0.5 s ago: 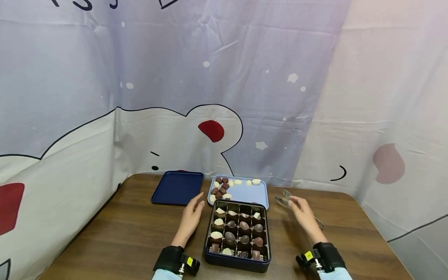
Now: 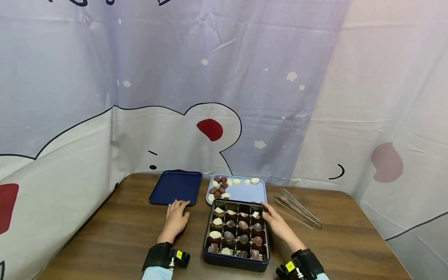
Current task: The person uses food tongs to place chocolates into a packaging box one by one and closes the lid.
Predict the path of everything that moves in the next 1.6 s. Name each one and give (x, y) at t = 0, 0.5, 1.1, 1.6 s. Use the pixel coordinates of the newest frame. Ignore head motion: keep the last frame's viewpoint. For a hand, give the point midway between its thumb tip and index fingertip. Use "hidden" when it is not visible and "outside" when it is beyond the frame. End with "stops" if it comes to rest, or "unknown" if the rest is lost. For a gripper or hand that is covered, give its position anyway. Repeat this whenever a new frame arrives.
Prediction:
dark blue square box lid: (176, 187) (175, 194) (190, 175) (223, 202)
left hand: (189, 208) (182, 216) (176, 199) (188, 212)
right hand: (265, 209) (264, 209) (265, 206) (262, 196)

